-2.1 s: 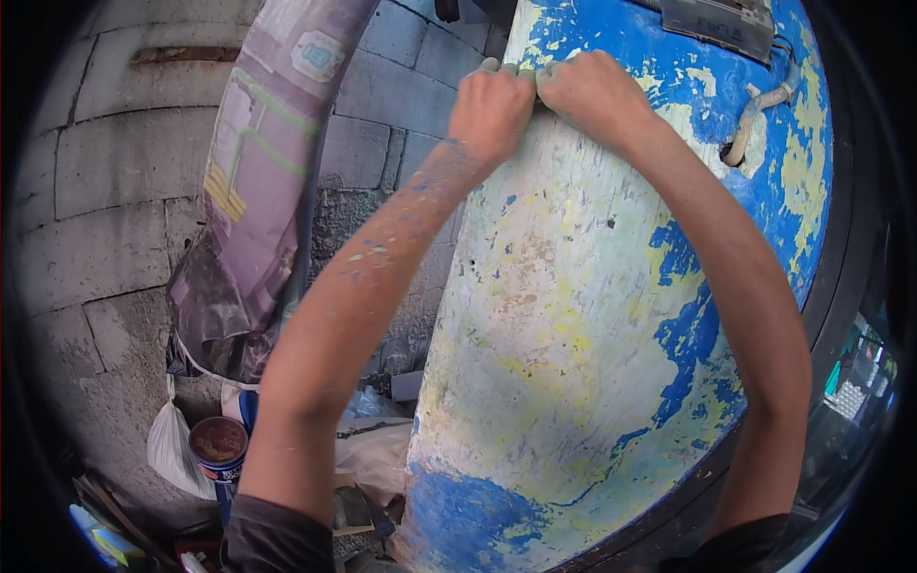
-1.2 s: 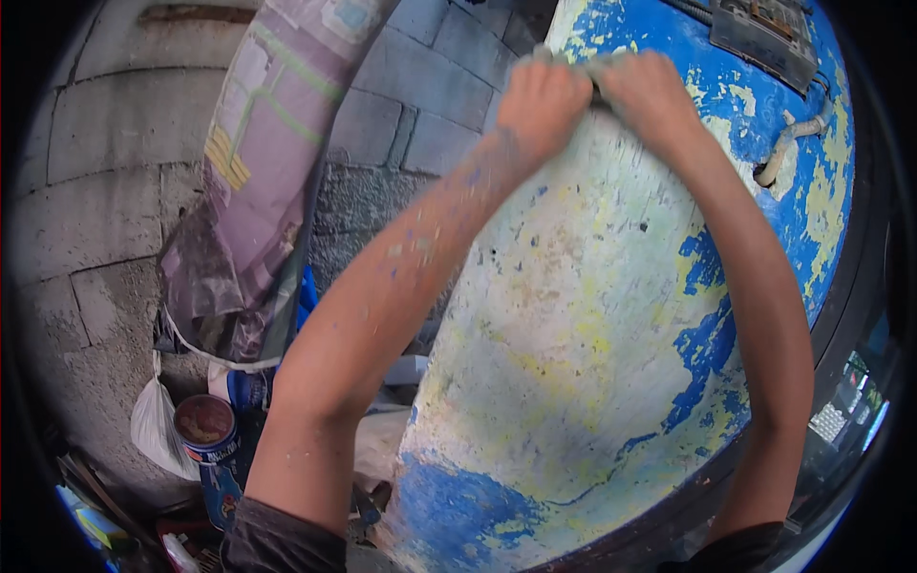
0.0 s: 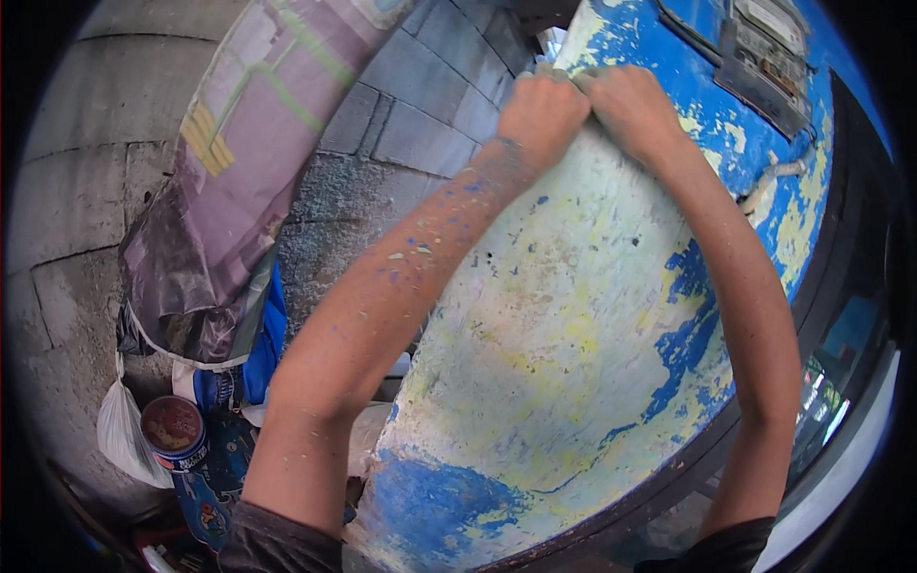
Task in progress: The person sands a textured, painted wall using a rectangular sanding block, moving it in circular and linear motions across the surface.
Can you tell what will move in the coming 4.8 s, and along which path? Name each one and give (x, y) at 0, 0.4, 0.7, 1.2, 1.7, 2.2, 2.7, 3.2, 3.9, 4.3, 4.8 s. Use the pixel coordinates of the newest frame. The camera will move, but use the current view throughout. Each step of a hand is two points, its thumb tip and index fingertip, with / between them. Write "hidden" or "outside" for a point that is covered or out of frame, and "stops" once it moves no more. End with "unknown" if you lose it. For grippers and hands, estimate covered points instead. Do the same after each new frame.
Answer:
flat rectangular sanding block: (586, 92) (579, 95) (576, 75) (576, 99) (590, 110) (586, 58) (595, 36) (596, 78) (586, 22) outside (565, 24)
left hand: (556, 113)/(560, 108) (537, 211)/(529, 177) (518, 407)/(515, 396) (525, 399)/(529, 355) (533, 413)/(533, 348) (540, 426)/(542, 355) (563, 394)/(558, 317) (612, 252)/(607, 166) (613, 272)/(622, 171) (619, 274)/(628, 170) (612, 279)/(620, 175)
right hand: (600, 98)/(597, 91) (605, 93)/(599, 78) (608, 97)/(602, 84) (602, 94)/(595, 73) (622, 103)/(617, 88) (622, 74)/(615, 60) (624, 59)/(615, 46) (622, 67)/(609, 51) (617, 27)/(606, 17) (609, 8)/(600, 2) (598, 18)/(591, 17)

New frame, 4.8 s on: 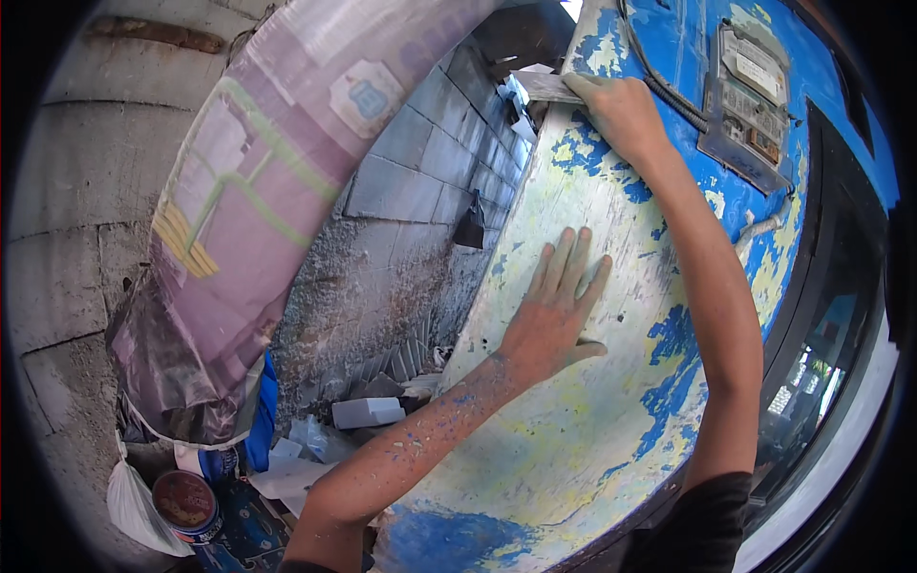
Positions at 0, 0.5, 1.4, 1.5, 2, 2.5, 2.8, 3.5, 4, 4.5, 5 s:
flat rectangular sanding block: (553, 87) (589, 21) (537, 68) (532, 53) (537, 73) (558, 63) (578, 60) (572, 76) (569, 87) (547, 53) (594, 142)
left hand: (604, 348)/(611, 255) (613, 346)/(621, 254) (608, 346)/(613, 254) (609, 347)/(615, 253) (605, 344)/(614, 252) (612, 346)/(623, 254) (610, 350)/(621, 256) (609, 344)/(625, 255) (609, 345)/(624, 261) (597, 347)/(608, 260) (556, 370)/(556, 295)
right hand: (587, 80)/(580, 78) (602, 42)/(593, 35) (564, 76)/(561, 72) (566, 69)/(563, 65) (570, 67)/(563, 60) (601, 79)/(591, 66) (612, 76)/(602, 65) (617, 78)/(613, 72) (593, 84)/(590, 78) (582, 65)/(579, 58) (616, 135)/(614, 123)

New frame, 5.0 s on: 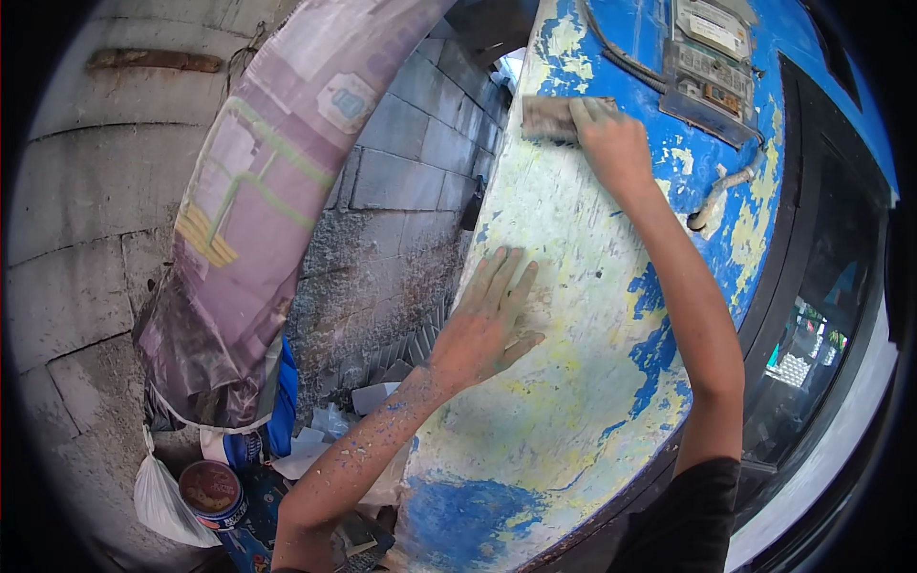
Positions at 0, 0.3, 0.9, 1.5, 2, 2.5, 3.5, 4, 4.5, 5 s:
flat rectangular sanding block: (559, 119) (588, 134) (575, 106) (599, 156) (602, 142) (631, 147) (583, 129) (527, 99) (637, 219) (648, 204)
left hand: (541, 330)/(532, 259) (522, 346)/(512, 279) (582, 389)/(582, 330) (582, 406)/(592, 348) (579, 408)/(584, 348) (588, 412)/(591, 351) (571, 422)/(579, 362) (558, 415)/(565, 367) (611, 245)/(629, 207) (631, 179)/(628, 174)
right hand: (578, 109)/(576, 99) (607, 121)/(600, 110) (610, 106)/(595, 92) (634, 151)/(615, 133) (634, 132)/(618, 115) (646, 121)/(628, 106) (603, 106)/(583, 86) (553, 93)/(548, 82) (650, 202)/(644, 188) (658, 174)/(660, 163)

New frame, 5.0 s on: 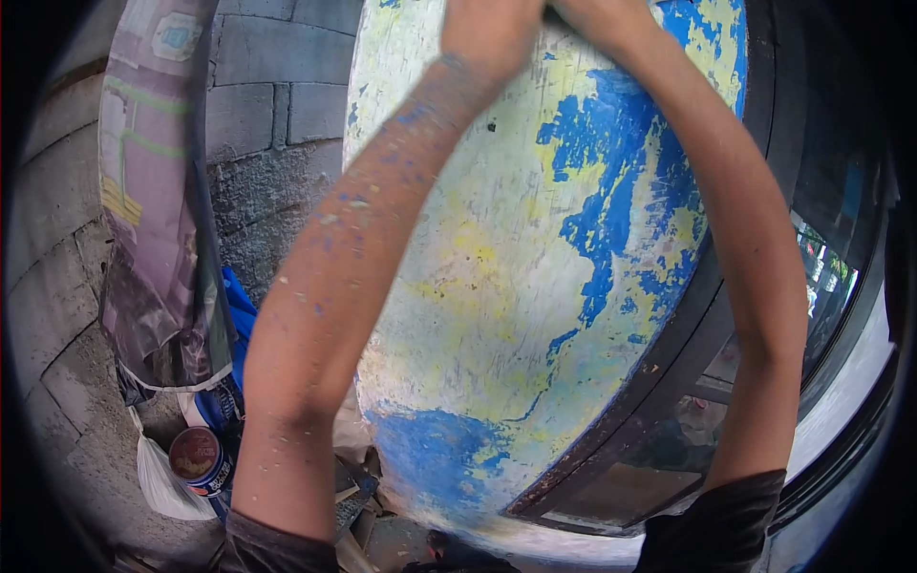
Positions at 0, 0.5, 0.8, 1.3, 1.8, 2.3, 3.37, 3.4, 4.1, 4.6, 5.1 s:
flat rectangular sanding block: (543, 28) (557, 13) (553, 34) (535, 18) outside outside hidden hidden outside outside (462, 30)
left hand: (522, 11)/(519, 9) (518, 36)/(523, 29) (515, 43)/(520, 40) (500, 30)/(509, 30) outside outside outside outside outside outside (419, 24)/(429, 22)
right hand: outside (553, 8)/outside (546, 18)/(545, 8) outside outside outside outside outside outside outside outside

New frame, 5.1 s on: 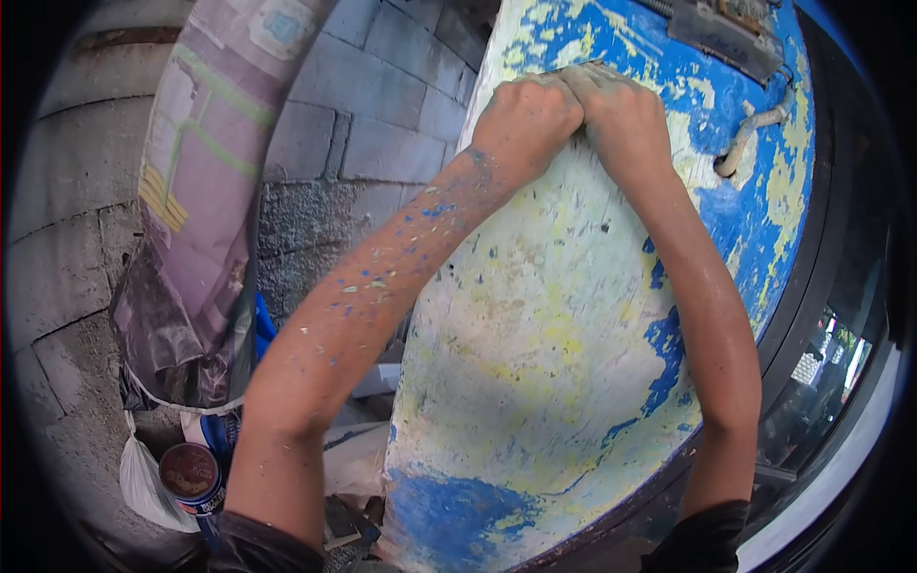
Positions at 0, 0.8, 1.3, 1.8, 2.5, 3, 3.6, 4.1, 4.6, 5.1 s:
flat rectangular sanding block: (579, 120) (581, 149) (611, 69) (606, 78) (599, 93) (589, 90) (599, 100) (611, 128) (606, 92) (597, 81)
left hand: (537, 103)/(545, 103) (552, 154)/(573, 131) (582, 89)/(584, 80) (606, 68)/(596, 54) (616, 93)/(594, 81) (605, 82)/(582, 73) (597, 100)/(596, 92) (619, 115)/(625, 107) (615, 90)/(607, 79) (610, 76)/(602, 66)
right hand: (570, 81)/(569, 70) (466, 497)/(469, 483) (454, 527)/(445, 519) (443, 535)/(432, 525) (436, 547)/(426, 536) (442, 548)/(432, 539) (457, 541)/(449, 532) (463, 544)/(456, 535) (454, 552)/(449, 540) (459, 546)/(455, 535)

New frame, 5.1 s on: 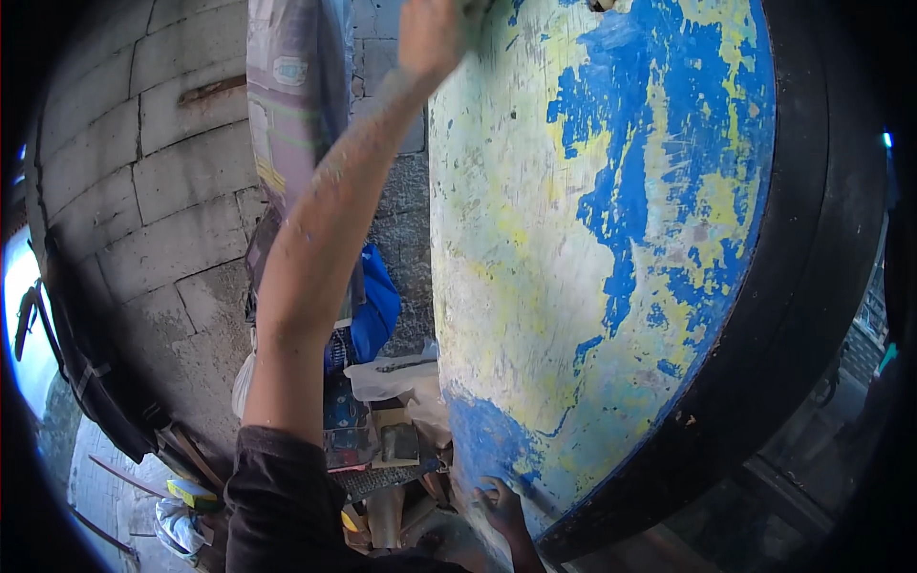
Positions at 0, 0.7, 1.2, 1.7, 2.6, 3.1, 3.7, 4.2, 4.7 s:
flat rectangular sanding block: (476, 9) (473, 6) (474, 2) outside (439, 41) (424, 57) (439, 51) hidden hidden
left hand: outside (480, 2)/(469, 4) outside outside (441, 37)/(432, 36) (427, 44)/(421, 43) (442, 41)/(435, 37) (472, 11)/(465, 12) outside
right hand: (476, 488)/(482, 479) (470, 476)/(475, 465) (512, 425)/(532, 395) (508, 420)/(533, 388) (492, 443)/(510, 418) (499, 453)/(518, 428) (509, 458)/(526, 438) (500, 460)/(517, 435) (486, 477)/(502, 453)

